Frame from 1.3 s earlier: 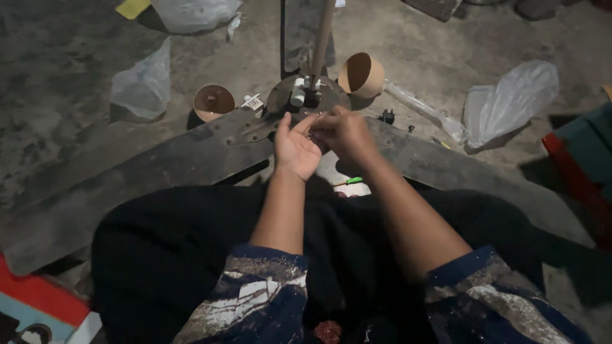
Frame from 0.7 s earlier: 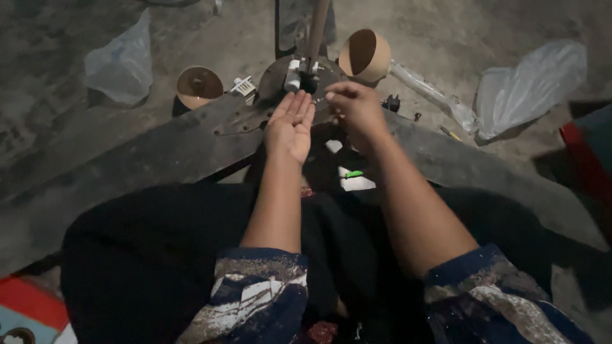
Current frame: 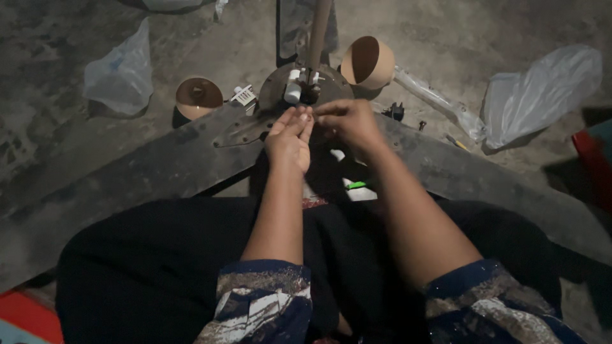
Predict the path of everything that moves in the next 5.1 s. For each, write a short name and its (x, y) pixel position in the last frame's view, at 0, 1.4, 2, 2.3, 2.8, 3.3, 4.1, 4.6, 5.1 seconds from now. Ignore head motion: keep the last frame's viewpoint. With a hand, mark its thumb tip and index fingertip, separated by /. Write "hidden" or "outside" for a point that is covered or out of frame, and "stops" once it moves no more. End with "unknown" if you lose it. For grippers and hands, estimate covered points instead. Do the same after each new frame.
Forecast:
small metal washer: (313, 115) (318, 78) (318, 80) (317, 80) (317, 82) (316, 81) (317, 81) (313, 77) hidden
left hand: (302, 119)/(295, 110) (308, 99)/(309, 87) (308, 97)/(307, 82) (310, 98)/(309, 84) (307, 99)/(309, 87) (307, 99)/(307, 83) (300, 103)/(304, 90) (260, 79)/(291, 88) (250, 66)/(311, 76)
right hand: (322, 123)/(318, 115) (323, 83)/(326, 74) (324, 83)/(325, 74) (320, 83)/(321, 76) (322, 86)/(322, 84) (319, 85)/(321, 82) (321, 86)/(322, 80) (348, 70)/(341, 64) (306, 102)/(299, 88)

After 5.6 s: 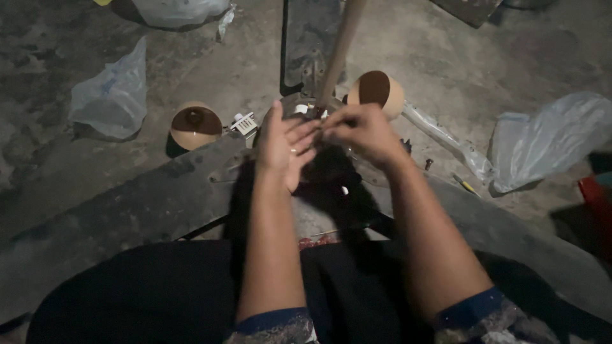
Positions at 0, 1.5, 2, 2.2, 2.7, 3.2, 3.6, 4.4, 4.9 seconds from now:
small metal nut: (323, 129) (332, 120) stops
left hand: (274, 106)/(303, 120) (309, 130)/(309, 116) stops
right hand: (333, 137)/(329, 131) (334, 122)/(342, 114) (346, 108)/(339, 125) (341, 121)/(340, 110) (342, 120)/(340, 116) (343, 130)/(333, 122) (348, 131)/(339, 115) stops

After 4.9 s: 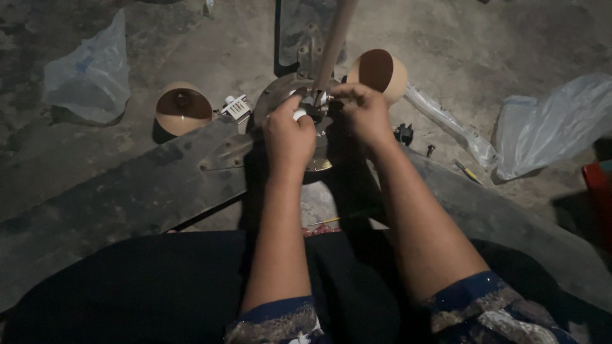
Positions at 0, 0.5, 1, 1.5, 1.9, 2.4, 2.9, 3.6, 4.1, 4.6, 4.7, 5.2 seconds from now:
small metal nut: (329, 97) (328, 97) (327, 98) (327, 95) (326, 97) (325, 95) (327, 97) (326, 98) (327, 98) (349, 101) (353, 102) (341, 106)
right hand: (343, 110)/(333, 93) (341, 112)/(329, 98) (331, 111)/(328, 97) (330, 96)/(329, 96) (326, 101)/(325, 93) (329, 94)/(328, 97) (328, 104)/(329, 96) (325, 103)/(326, 96) (327, 101)/(329, 90) (358, 85)/(357, 89) (363, 108)/(360, 92) (355, 113)/(352, 100)

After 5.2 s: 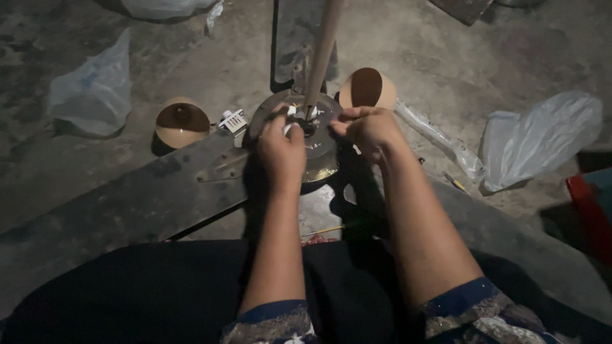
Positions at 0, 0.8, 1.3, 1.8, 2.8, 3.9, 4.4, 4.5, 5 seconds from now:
small metal nut: (334, 121) (326, 113) (324, 117) (325, 116) (325, 114) (324, 114) (326, 111) (326, 111) (323, 116)
left hand: (294, 124)/(286, 106) (305, 130)/(297, 114) (304, 130)/(297, 113) (305, 130)/(298, 121) (300, 128)/(296, 113) (301, 129)/(298, 109) (300, 129)/(295, 111) (300, 129)/(296, 113) (299, 130)/(297, 117)
right hand: (347, 128)/(344, 115) (330, 115)/(331, 107) (326, 124)/(330, 114) (329, 118)/(331, 115) (329, 115)/(328, 119) (329, 117)/(326, 111) (330, 110)/(332, 116) (331, 108)/(329, 112) (323, 121)/(323, 114)

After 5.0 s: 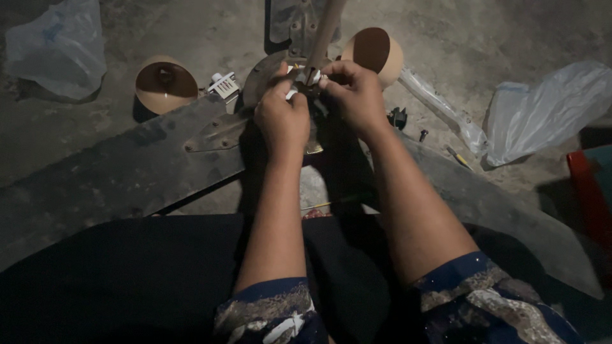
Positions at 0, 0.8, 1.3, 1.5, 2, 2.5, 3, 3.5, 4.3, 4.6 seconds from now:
left hand: (296, 93)/(293, 77) (294, 96)/(290, 84) (296, 94)/(293, 80) (295, 96)/(291, 76) (291, 101)/(292, 78) (296, 99)/(287, 84) (292, 100)/(283, 72) (294, 100)/(292, 80) (258, 189)/(254, 187) (238, 171)/(234, 164)
right hand: (322, 83)/(322, 75) (323, 80)/(322, 76) (321, 77)/(321, 78) (320, 74)/(322, 83) (320, 63)/(314, 73) (319, 85)/(320, 75) (314, 86)/(317, 77) (329, 80)/(326, 65) (346, 145)/(342, 133) (434, 127)/(440, 119)

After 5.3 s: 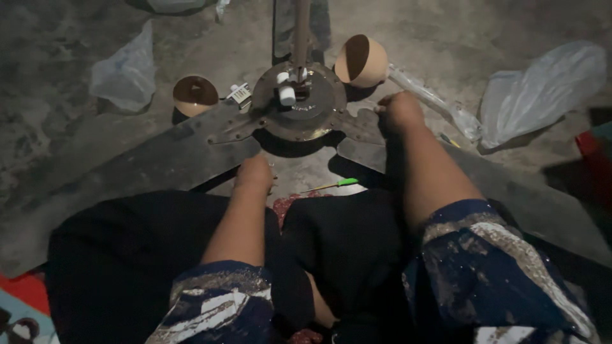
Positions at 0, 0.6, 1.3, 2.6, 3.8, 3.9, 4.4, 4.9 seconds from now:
black shackle clamp: (382, 111) (416, 103) (429, 33) outside outside outside outside outside
left hand: (267, 176)/(264, 171) (277, 157)/(271, 145) (309, 102)/(309, 72) outside outside outside outside outside
right hand: (377, 112)/(381, 105) (425, 96)/(429, 90) (440, 45)/(439, 15) outside outside outside outside outside

